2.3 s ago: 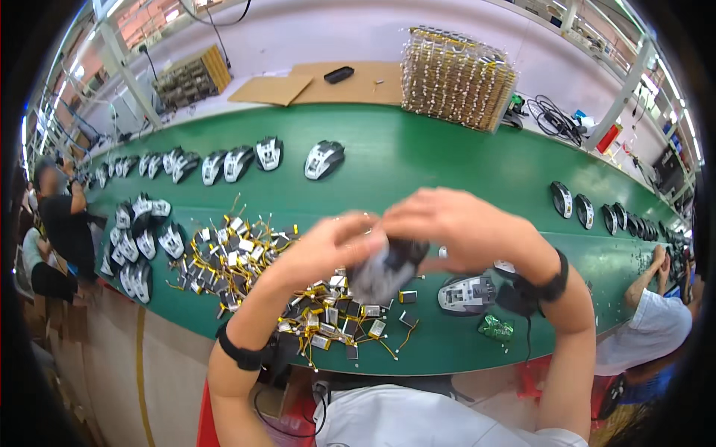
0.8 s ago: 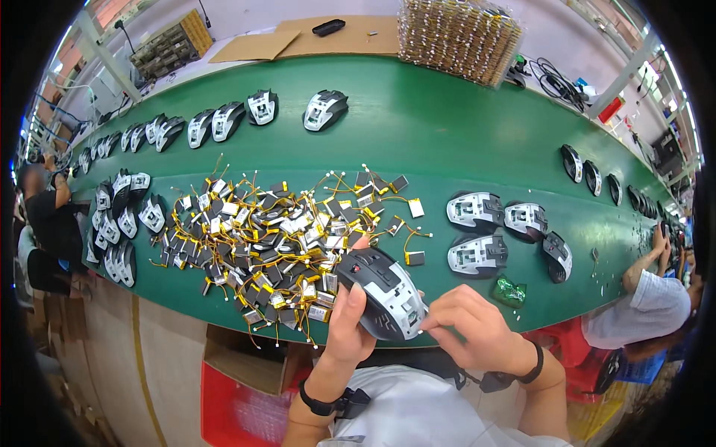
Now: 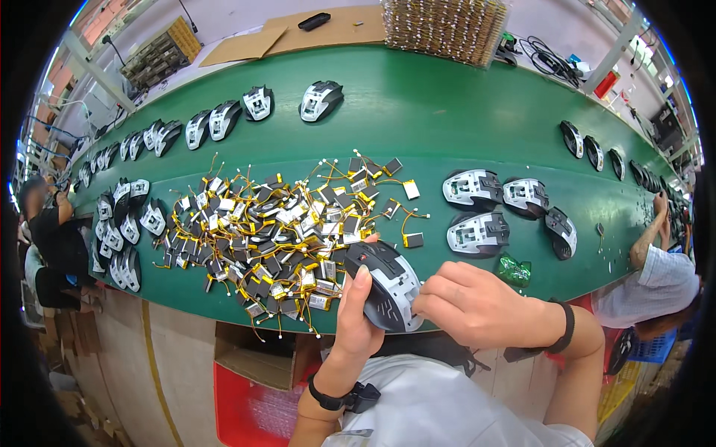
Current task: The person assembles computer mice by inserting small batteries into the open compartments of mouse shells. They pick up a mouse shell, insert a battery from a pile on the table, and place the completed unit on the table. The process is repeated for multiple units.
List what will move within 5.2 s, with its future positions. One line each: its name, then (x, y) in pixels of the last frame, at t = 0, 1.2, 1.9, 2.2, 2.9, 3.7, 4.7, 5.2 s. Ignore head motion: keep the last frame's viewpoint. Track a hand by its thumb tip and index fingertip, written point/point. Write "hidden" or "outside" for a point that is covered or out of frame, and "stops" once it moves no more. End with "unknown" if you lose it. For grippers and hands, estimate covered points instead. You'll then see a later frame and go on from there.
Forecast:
black and silver mouse shell: (384, 286) (398, 281) (398, 279) (398, 278) (392, 276) (398, 281) (387, 265) (389, 266)
small battery with yellow wires: hidden hidden hidden hidden hidden hidden (431, 284) (417, 293)
left hand: (355, 269)/(375, 239) (362, 253)/(398, 233) (359, 251)/(396, 233) (361, 251)/(396, 234) (354, 252)/(389, 232) (357, 261)/(393, 236) (342, 252)/(377, 213) (345, 248)/(384, 220)
right hand: (436, 318)/(428, 304) (441, 320)/(447, 312) (450, 319)/(435, 301) (443, 318)/(442, 306) (439, 313)/(434, 299) (428, 322)/(430, 313) (432, 293)/(446, 274) (434, 307)/(431, 294)

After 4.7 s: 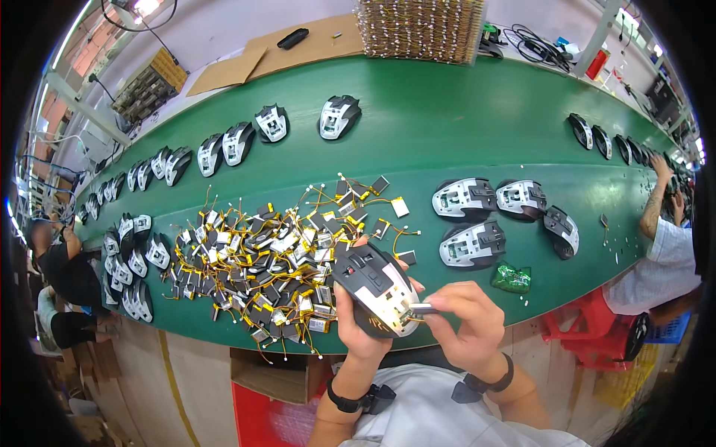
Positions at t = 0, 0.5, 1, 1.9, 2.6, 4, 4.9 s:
black and silver mouse shell: (377, 291) (378, 291) (388, 300) (379, 293) (384, 294) (392, 309) (399, 313)
small battery with yellow wires: (421, 308) (406, 318) (415, 323) (405, 311) (404, 315) (424, 339) (427, 344)
left hand: (331, 283)/(364, 240) (335, 277)/(372, 245) (346, 289)/(384, 250) (338, 280)/(376, 257) (342, 278)/(385, 252) (349, 318)/(384, 252) (359, 321)/(393, 253)
right hand: (423, 316)/(434, 299) (426, 330)/(420, 319) (421, 322)/(431, 317) (424, 338)/(407, 319) (429, 337)/(416, 331) (423, 336)/(400, 322) (426, 343)/(402, 330)

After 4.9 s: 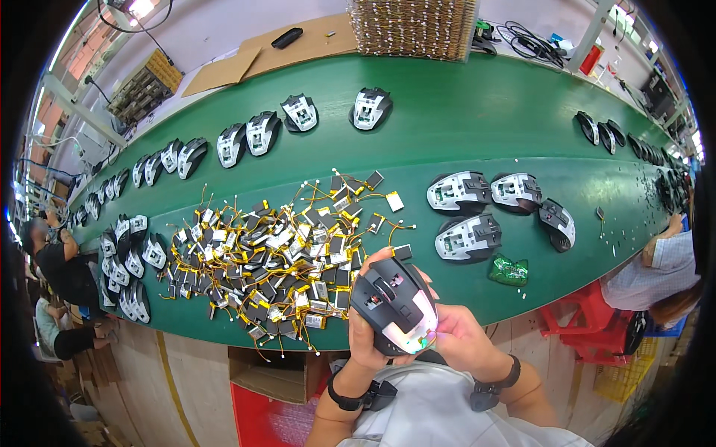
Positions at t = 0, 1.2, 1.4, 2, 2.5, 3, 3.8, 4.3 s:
black and silver mouse shell: (394, 306) (367, 283) (378, 282) (378, 275) (465, 117) (465, 126) stops
black and silver mouse shell: (370, 108) (370, 108) (370, 108) (370, 108) (370, 108) (344, 110) (268, 336) (281, 314)
small battery with yellow wires: (423, 337) (393, 297) (405, 298) (412, 291) hidden hidden hidden hidden
small battery with yellow wires: (374, 179) (374, 179) (374, 179) (374, 179) (374, 179) (374, 179) (357, 188) hidden
left hand: (353, 314)/(387, 246) (330, 269)/(373, 245) (335, 269)/(380, 242) (338, 265)/(382, 231) (348, 295)/(349, 261) (311, 302)/(303, 265) (281, 293)/(314, 264) (291, 302)/(307, 243)
right hand: (423, 337)/(398, 323) (420, 328)/(401, 310) (427, 320)/(412, 313) (436, 280)/(424, 239) (479, 122)/(492, 125) (368, 117)/(376, 94) (350, 171)/(352, 173) (387, 308)/(387, 311)

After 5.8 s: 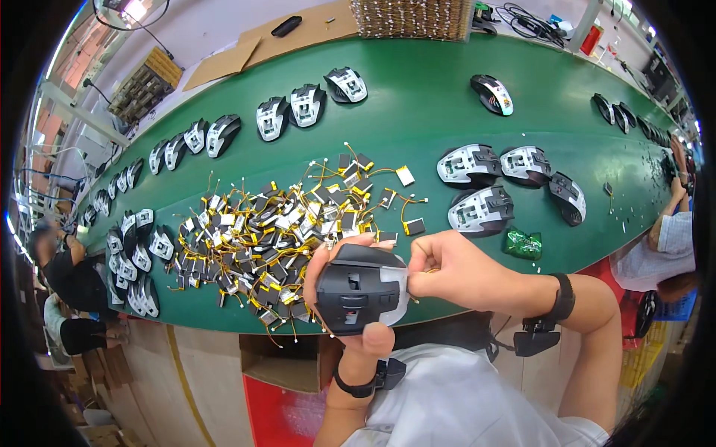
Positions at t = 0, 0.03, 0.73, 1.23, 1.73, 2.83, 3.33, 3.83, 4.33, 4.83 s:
black and silver mouse shell: (361, 291) (356, 290) (337, 287) (336, 289) (331, 299) (307, 292) (312, 294) (329, 271) (313, 269) (307, 279)
small battery with yellow wires: hidden hidden hidden hidden hidden hidden hidden (450, 248) (392, 280) (387, 288)
left hand: (374, 332)/(311, 243) (368, 331)/(309, 243) (335, 325)/(303, 242) (341, 331)/(301, 243) (344, 344)/(296, 247) (287, 308)/(299, 231) (299, 319)/(308, 236) (311, 266)/(334, 218) (294, 265)/(326, 219) (299, 303)/(298, 226)
right hand: (405, 288)/(417, 283) (404, 287)/(416, 283) (403, 287)/(409, 290) (397, 292)/(410, 288) (392, 292)/(404, 289) (388, 299)/(387, 312) (388, 307)/(387, 315) (454, 259)/(463, 229) (393, 291)/(395, 259) (391, 290)/(396, 284)

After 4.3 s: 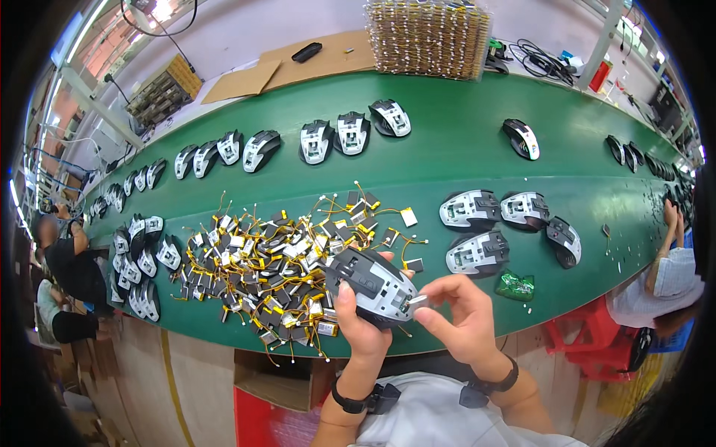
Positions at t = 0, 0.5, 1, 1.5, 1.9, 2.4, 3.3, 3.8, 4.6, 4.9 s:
black and silver mouse shell: (371, 287) (375, 293) (375, 288) (383, 290) (376, 294) (376, 295) (388, 298) (389, 306) (493, 160) (493, 160)
black and silver mouse shell: (389, 117) (389, 117) (389, 117) (389, 117) (389, 117) (389, 117) (389, 117) (389, 117) (389, 117) (388, 95)
small battery with yellow wires: (418, 302) (413, 309) (404, 312) (407, 312) (401, 311) (396, 309) (416, 313) (411, 329) hidden hidden
left hand: (338, 287)/(362, 250) (350, 316)/(341, 254) (340, 281)/(368, 245) (351, 273)/(386, 250) (345, 278)/(381, 255) (340, 277)/(376, 254) (355, 279)/(392, 256) (366, 283)/(405, 264) (360, 316)/(357, 281) (327, 315)/(325, 277)
right hand: (420, 310)/(422, 284) (417, 310)/(420, 305) (413, 324)/(415, 304) (414, 324)/(417, 313) (409, 328)/(410, 314) (419, 335)/(407, 322) (430, 322)/(419, 314) (414, 336)/(406, 288) (438, 129)/(454, 111) (405, 112)/(410, 89)

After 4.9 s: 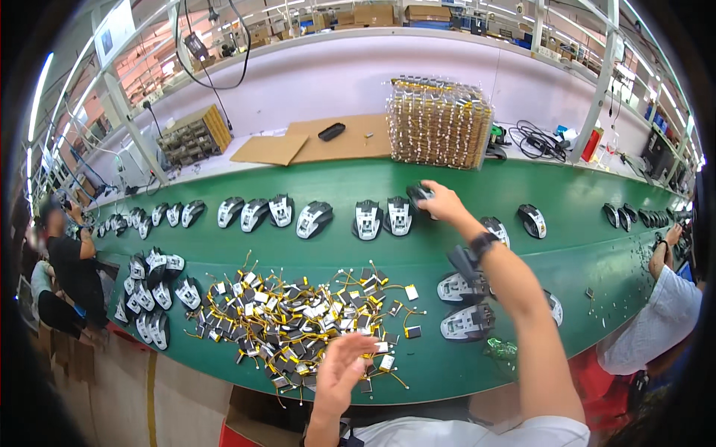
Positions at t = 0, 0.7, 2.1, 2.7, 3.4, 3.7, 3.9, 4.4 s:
black and silver mouse shell: (422, 199) (349, 349) (365, 351) (369, 352) (380, 361) (385, 361) (380, 356) (371, 348)
small battery with yellow wires: (395, 308) (395, 308) hidden hidden hidden hidden hidden (438, 389)
left hand: (362, 362)/(359, 333) (336, 355)/(365, 337) (358, 366)/(375, 335) (361, 366)/(379, 336) (355, 355)/(384, 341) (360, 354)/(388, 342) (352, 351)/(384, 338) (344, 351)/(374, 328)
right hand: (420, 203)/(424, 183) (421, 321)/(425, 314) (413, 367)/(411, 360) (411, 382)/(414, 375) (426, 391)/(418, 377) (426, 393)/(419, 379) (425, 394)/(417, 380) (429, 391)/(425, 376)

